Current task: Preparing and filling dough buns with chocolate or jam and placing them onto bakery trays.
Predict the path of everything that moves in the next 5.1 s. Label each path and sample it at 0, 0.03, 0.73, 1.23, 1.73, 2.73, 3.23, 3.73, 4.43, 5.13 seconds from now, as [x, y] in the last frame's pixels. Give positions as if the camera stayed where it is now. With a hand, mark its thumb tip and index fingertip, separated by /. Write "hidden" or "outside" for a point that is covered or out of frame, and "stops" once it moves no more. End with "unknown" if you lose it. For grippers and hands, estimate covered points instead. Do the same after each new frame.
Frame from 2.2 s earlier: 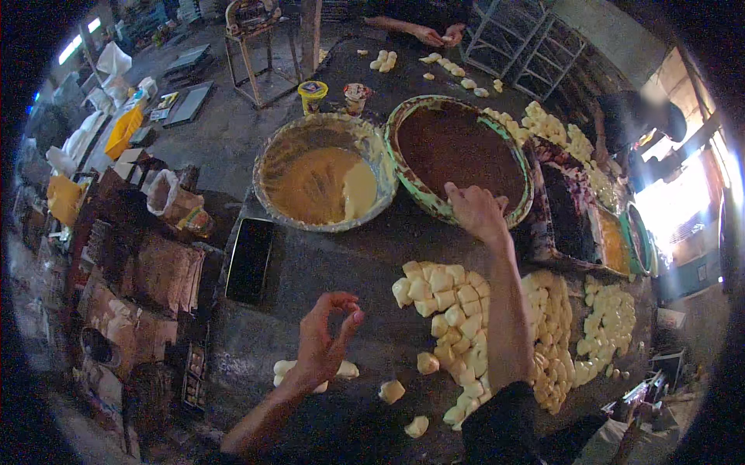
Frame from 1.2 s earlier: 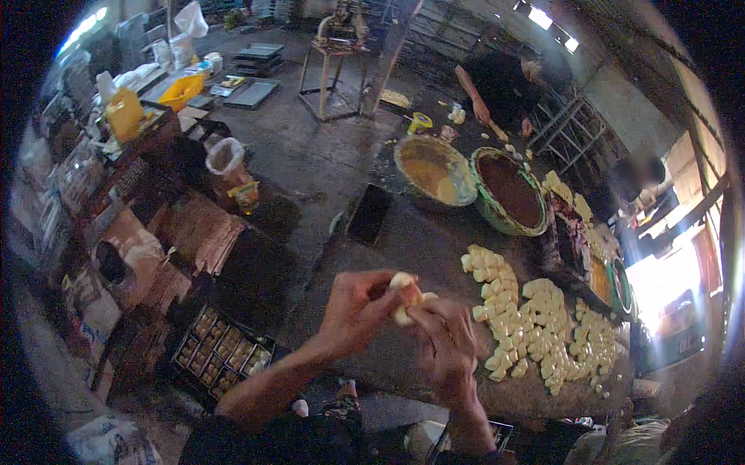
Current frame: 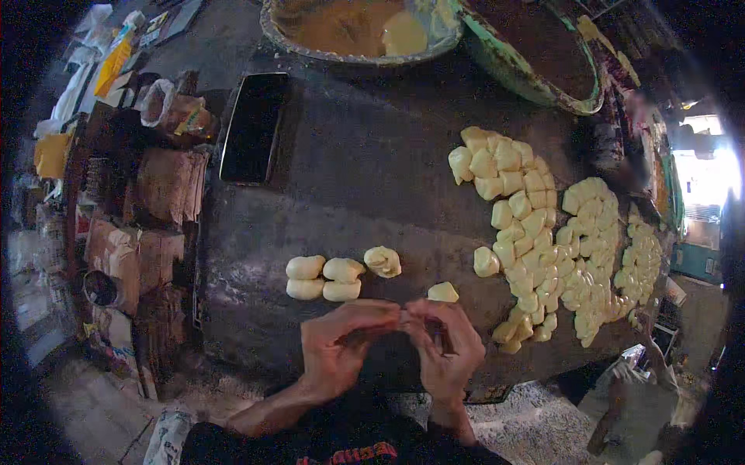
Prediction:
cluster of shaped dough buns: [324, 278] [324, 278] [324, 278] [324, 278] [324, 278] [324, 278] [324, 278] [313, 280] [325, 269] [466, 417]
chocolate-filled dough bun: [404, 316] [409, 315] [368, 303] [368, 303] [376, 279] hidden hidden [341, 273] hidden hidden
folded dough bun: [382, 262] [382, 262] [326, 357] [381, 325] [372, 301] [329, 316] [356, 280] [342, 293] hidden hidden
left hand: [378, 318]/[386, 306] [382, 320]/[390, 309] [309, 383]/[306, 357] [379, 340]/[374, 326] [344, 280]/[353, 264] [314, 331]/[316, 303] [349, 277]/[342, 265] [315, 291]/[312, 261] [285, 300]/[263, 269] [479, 404]/[482, 402]
right hand: [401, 319]/[407, 305] [405, 321]/[412, 305] [331, 373]/[337, 356] [386, 316]/[378, 300] [399, 297]/[403, 274] [351, 295]/[353, 284] [364, 268]/[355, 255] [380, 287]/[373, 261] [337, 287]/[327, 250] [477, 420]/[471, 407]

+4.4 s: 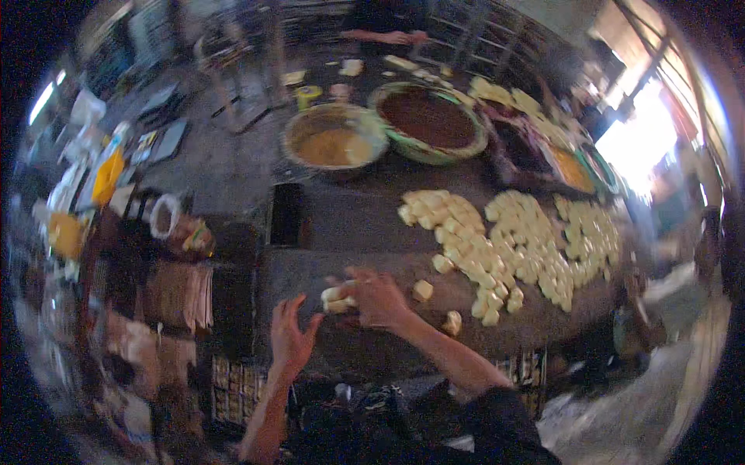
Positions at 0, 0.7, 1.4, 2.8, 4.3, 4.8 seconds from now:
cluster of shaped dough buns: [339, 300] [507, 429] [503, 410] hidden hidden hidden
small dough piece: [452, 322] hidden hidden [482, 323] [450, 326] [443, 298]
left hand: [317, 318]/[300, 297] [504, 397]/[505, 394] [501, 405]/[506, 403] [427, 306]/[430, 296] [431, 300]/[434, 301] [407, 307]/[404, 302]
right hand: [349, 310]/[338, 284] [518, 427]/[506, 420] [498, 419]/[504, 413] [488, 328]/[496, 322] [452, 333]/[463, 322] [449, 305]/[450, 289]

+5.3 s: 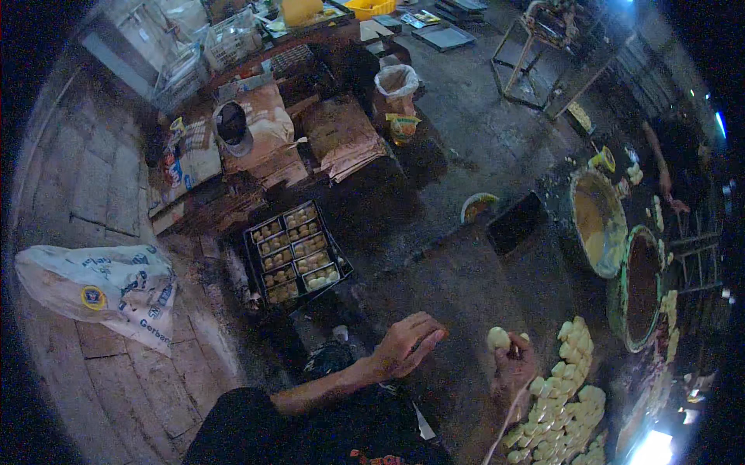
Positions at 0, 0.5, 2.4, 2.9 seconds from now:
small dough piece: [498, 339] [469, 334] stops
left hand: [440, 335]/[442, 331] [290, 257]/[297, 263] [264, 215]/[267, 213] [299, 226]/[303, 232]
right hand: [496, 352]/[512, 335] [423, 298]/[429, 286] [266, 151]/[265, 158] [256, 169]/[257, 173]

